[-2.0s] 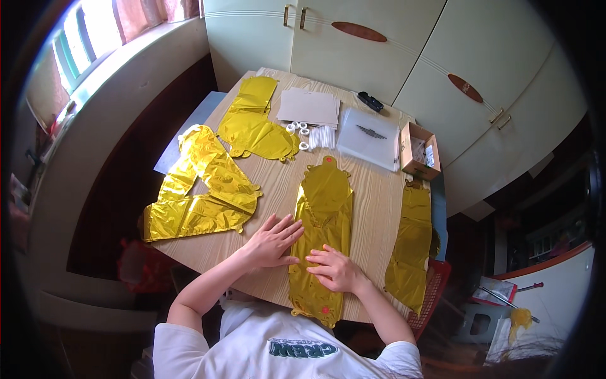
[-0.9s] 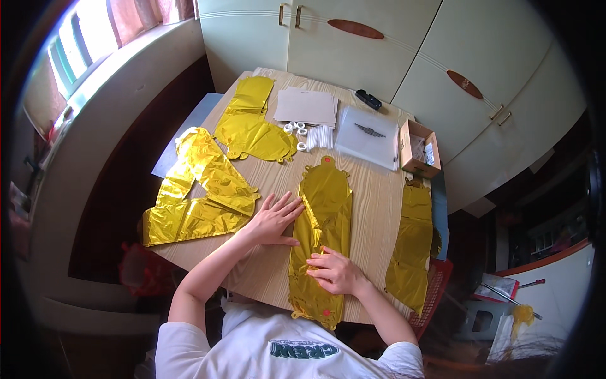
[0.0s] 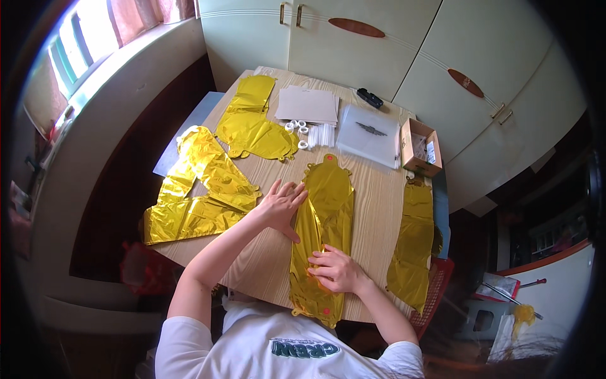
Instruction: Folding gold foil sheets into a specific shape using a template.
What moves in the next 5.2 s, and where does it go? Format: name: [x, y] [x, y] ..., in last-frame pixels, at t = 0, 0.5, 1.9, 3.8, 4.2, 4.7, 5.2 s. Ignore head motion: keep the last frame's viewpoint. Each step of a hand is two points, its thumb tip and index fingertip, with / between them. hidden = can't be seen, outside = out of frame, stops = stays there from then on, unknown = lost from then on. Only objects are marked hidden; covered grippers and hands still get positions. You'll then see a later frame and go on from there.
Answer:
long gold foil balloon: [324, 237] [323, 234] [322, 234] [322, 259] stops
cardboard template card with FALL print: [308, 104] [308, 104] [308, 104] [334, 160] [315, 211] [318, 217] [319, 219]
left hand: [296, 242]/[304, 190] [296, 241]/[306, 188] [307, 194]/[292, 151] [293, 172]/[294, 165] [277, 247]/[285, 240] [275, 254]/[285, 248] [304, 238]/[320, 224]
right hand: [319, 276]/[312, 271] [309, 270]/[301, 259] [300, 282]/[287, 273] [319, 264]/[311, 249] [363, 232]/[367, 225] [345, 239]/[346, 224] [347, 241]/[345, 230]

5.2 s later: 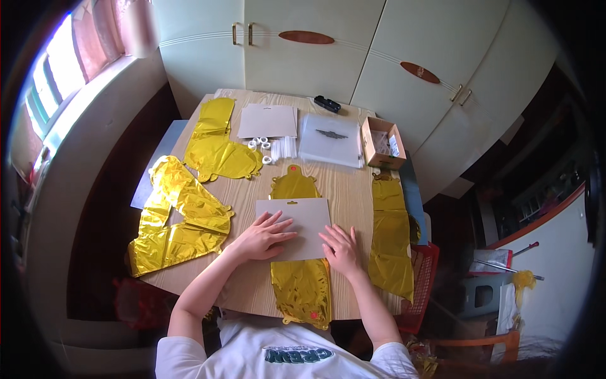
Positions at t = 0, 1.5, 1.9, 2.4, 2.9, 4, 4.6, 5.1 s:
long gold foil balloon: [299, 267] [299, 267] [299, 267] [299, 266] [297, 233] [292, 253] [284, 280] [283, 279]
cardboard template card with FALL print: [294, 228] [295, 231] [296, 231] [297, 231] [297, 226] [294, 252] [288, 281] [287, 281]
left hand: [282, 249]/[295, 232] [286, 256]/[299, 243] [287, 256]/[299, 243] [287, 257]/[300, 244] [279, 249]/[293, 235] [275, 273]/[290, 259] [257, 318]/[256, 293] [265, 315]/[253, 301]
right hand: [324, 245]/[320, 235] [321, 248]/[314, 239] [319, 253]/[314, 239] [329, 323]/[317, 312] [317, 217]/[321, 214] [311, 289]/[326, 258] [302, 320]/[319, 294] [305, 315]/[320, 293]

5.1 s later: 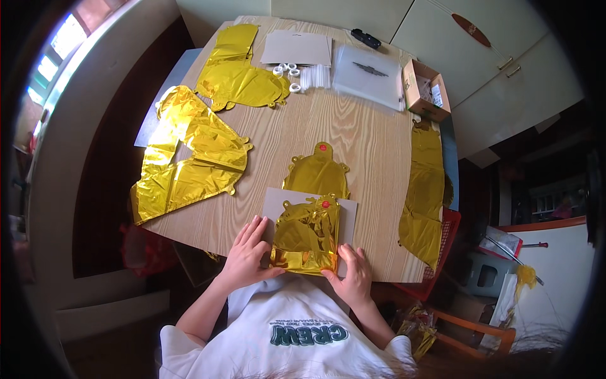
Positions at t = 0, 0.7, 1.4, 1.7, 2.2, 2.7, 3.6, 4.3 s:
left hand: [279, 268]/[266, 251] [270, 257]/[266, 254] [306, 298]/[317, 273] [304, 297]/[319, 273] [301, 299]/[316, 267] [300, 299]/[315, 267] [296, 297]/[315, 266] unknown
right hand: [323, 270]/[342, 247] [330, 259]/[341, 247] [332, 258]/[341, 247] [333, 258]/[341, 248] [332, 259]/[341, 246] [326, 259]/[332, 240] [330, 263]/[337, 243] [334, 220]/[340, 194]

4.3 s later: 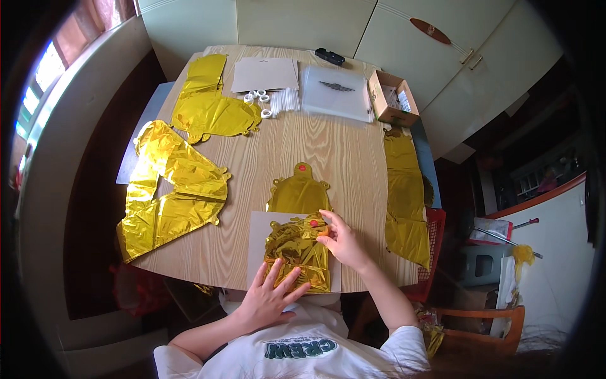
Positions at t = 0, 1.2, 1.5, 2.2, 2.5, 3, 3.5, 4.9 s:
right hand: [319, 237]/[322, 211] [313, 283]/[320, 262] [314, 271]/[320, 248] [320, 282]/[329, 251] [318, 301]/[333, 261] [313, 295]/[333, 261] [323, 295]/[334, 263] [334, 260]/[335, 245]

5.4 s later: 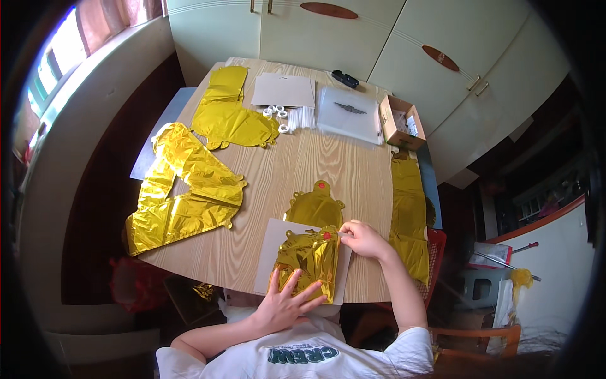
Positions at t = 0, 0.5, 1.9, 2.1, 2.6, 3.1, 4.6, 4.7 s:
long gold foil balloon: [310, 249] [309, 246] [315, 222] stops
cardboard template card with FALL print: [303, 261] [371, 153] [375, 192] stops
left hand: [306, 321]/[327, 297] [306, 322]/[327, 296] [329, 305]/[334, 268] unknown
right hand: [341, 237]/[343, 230] [410, 200]/[412, 196] [349, 234]/[345, 229] [349, 235]/[345, 229] [344, 238]/[347, 228] [333, 257]/[340, 224] [301, 274]/[294, 250] [299, 275]/[292, 251]

